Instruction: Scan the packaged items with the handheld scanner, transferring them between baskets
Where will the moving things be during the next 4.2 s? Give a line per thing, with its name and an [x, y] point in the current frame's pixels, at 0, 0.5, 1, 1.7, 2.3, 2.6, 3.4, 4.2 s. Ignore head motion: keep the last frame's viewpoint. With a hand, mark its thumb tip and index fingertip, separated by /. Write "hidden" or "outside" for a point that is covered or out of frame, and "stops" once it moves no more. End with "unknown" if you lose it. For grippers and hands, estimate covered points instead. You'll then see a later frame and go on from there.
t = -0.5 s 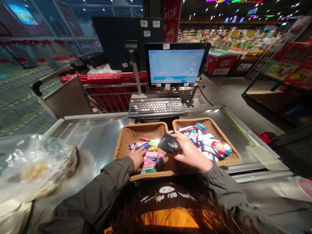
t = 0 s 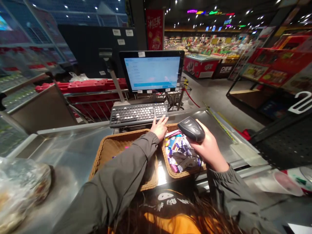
black handheld barcode scanner: [192, 129] [197, 128] [199, 126] [181, 133] [177, 137] [176, 137] [159, 138] [141, 148]
white and purple stick packet: hidden hidden [178, 125] [168, 116] [162, 116] [159, 117] [134, 139] [123, 160]
left hand: [166, 131]/[164, 133] [172, 132]/[171, 132] [171, 125]/[171, 128] [159, 120]/[158, 123] [153, 119]/[153, 123] [150, 120]/[149, 124] [125, 140]/[127, 143] [118, 172]/[121, 171]
right hand: [188, 139]/[191, 123] [195, 136]/[196, 121] [195, 134]/[200, 119] [180, 142]/[180, 130] [178, 146]/[175, 132] [178, 147]/[174, 132] [162, 148]/[158, 136] [147, 158]/[141, 148]

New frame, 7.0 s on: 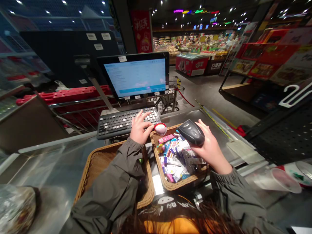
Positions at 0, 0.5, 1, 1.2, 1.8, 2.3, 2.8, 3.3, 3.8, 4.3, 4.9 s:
black handheld barcode scanner: [192, 133] [167, 144] [158, 153] [153, 156] [139, 158] [129, 166] [128, 167] [181, 145] [211, 137] [209, 134] [190, 135]
red and white ball lollipop: [161, 129] [136, 123] [126, 130] [121, 134] [110, 156] [107, 180] hidden hidden hidden hidden hidden
left hand: [153, 126]/[153, 129] [128, 122]/[129, 126] [118, 129]/[119, 134] [114, 132]/[115, 137] [105, 152]/[105, 158] [104, 172]/[104, 176] [106, 180]/[108, 178] [142, 163]/[142, 156] [196, 152]/[194, 151] [190, 149]/[189, 149] [155, 135]/[154, 136]
right hand: [189, 142]/[191, 125] [170, 155]/[165, 141] [163, 164]/[156, 148] [159, 166]/[151, 150] [146, 171]/[137, 157] [136, 177]/[128, 164] [134, 180]/[127, 166] [179, 157]/[180, 139] [206, 146]/[212, 130] [206, 143]/[210, 128] [189, 146]/[189, 129]

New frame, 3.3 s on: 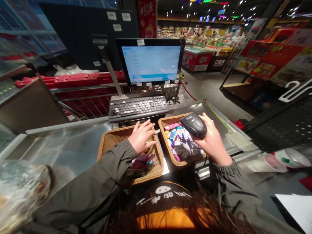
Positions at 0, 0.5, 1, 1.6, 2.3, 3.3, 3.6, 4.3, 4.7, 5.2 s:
black handheld barcode scanner: [194, 125] [220, 120] [217, 118] [201, 118] [161, 130] [153, 135] [151, 137] [151, 142] [180, 131] [212, 124]
white and purple stick packet: hidden hidden hidden [178, 113] [141, 116] [130, 127] [130, 137] [131, 146] [132, 144] [134, 142]
left hand: [155, 142]/[155, 136] [201, 136]/[199, 137] [195, 135]/[194, 135] [169, 117]/[167, 118] [134, 121]/[134, 122] [125, 133]/[125, 133] [127, 141]/[127, 140] [129, 146]/[131, 144] [158, 144]/[159, 134] [188, 157]/[187, 144]
right hand: [191, 135]/[193, 120] [215, 127]/[221, 114] [214, 126]/[218, 114] [200, 127]/[201, 112] [165, 140]/[159, 128] [158, 145]/[152, 133] [157, 147]/[151, 136] [158, 151]/[151, 140] [180, 141]/[180, 125] [208, 133]/[213, 119]

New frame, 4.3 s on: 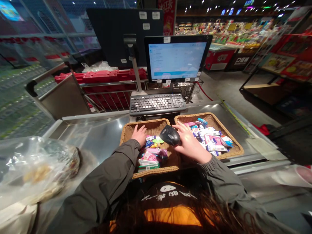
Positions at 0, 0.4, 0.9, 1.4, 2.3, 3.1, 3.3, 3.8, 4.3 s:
black handheld barcode scanner: [170, 136] [201, 127] [237, 124] [231, 121] [236, 110] [205, 117] [202, 118] [189, 120] [173, 127]
white and purple stick packet: hidden hidden hidden hidden [194, 103] [181, 97] [179, 97] [164, 107] [151, 130]
left hand: [146, 138]/[148, 137] [175, 139]/[176, 130] [204, 156]/[203, 143] [199, 142]/[197, 142] [184, 109]/[181, 109] [169, 103]/[168, 102] [167, 104]/[165, 103] [154, 114]/[152, 115] [148, 135]/[146, 135]
right hand: [176, 145]/[170, 134] [201, 138]/[202, 122] [232, 133]/[238, 119] [228, 130]/[233, 115] [228, 121]/[237, 102] [205, 127]/[203, 112] [203, 128]/[201, 113] [191, 131]/[188, 119] [177, 137]/[172, 126]

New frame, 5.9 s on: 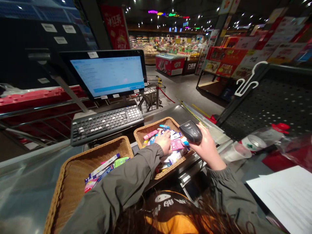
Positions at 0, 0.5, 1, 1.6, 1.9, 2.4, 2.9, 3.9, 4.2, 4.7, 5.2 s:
black handheld barcode scanner: [191, 132] [189, 126] [152, 131] [125, 139] [122, 142] [120, 145] [115, 160] [147, 148] [181, 135] [190, 132] [188, 130]
flat pink candy packet: [176, 144] [162, 129] [121, 120] [98, 126] [97, 129] [96, 142] [100, 168] [101, 170] stops
left hand: [172, 152]/[170, 142] [156, 137]/[154, 127] [111, 131]/[107, 117] [89, 139]/[82, 124] [86, 142]/[79, 128] [86, 155]/[81, 141] [92, 180]/[89, 169] [128, 164]/[129, 151] [164, 144]/[165, 141] [172, 139]/[171, 139] [171, 138]/[170, 138]
right hand: [188, 140]/[192, 126] [185, 135]/[190, 119] [149, 142]/[151, 119] [127, 151]/[122, 134] [125, 154]/[120, 137] [124, 157]/[118, 143] [121, 171]/[114, 158] [150, 159]/[146, 142] [178, 145]/[182, 129] [188, 139]/[191, 126] [185, 138]/[189, 124]

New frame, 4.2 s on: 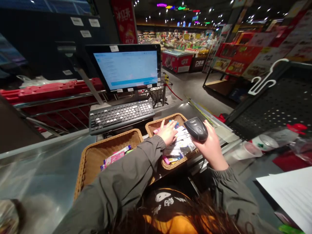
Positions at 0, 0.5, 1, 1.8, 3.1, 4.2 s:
black handheld barcode scanner: [196, 129] [204, 126] [201, 124] [167, 129] [141, 140] [179, 129]
white and purple stick packet: hidden hidden [184, 131] [146, 111] [120, 141] hidden
left hand: [176, 137]/[176, 134] [182, 134]/[181, 134] [181, 132]/[180, 133] [139, 116]/[135, 119] [116, 146]/[113, 148] [149, 146]/[149, 134]
right hand: [192, 138]/[197, 123] [201, 133]/[205, 121] [199, 132]/[203, 119] [168, 139]/[165, 123] [146, 150]/[139, 138] [178, 141]/[178, 126]

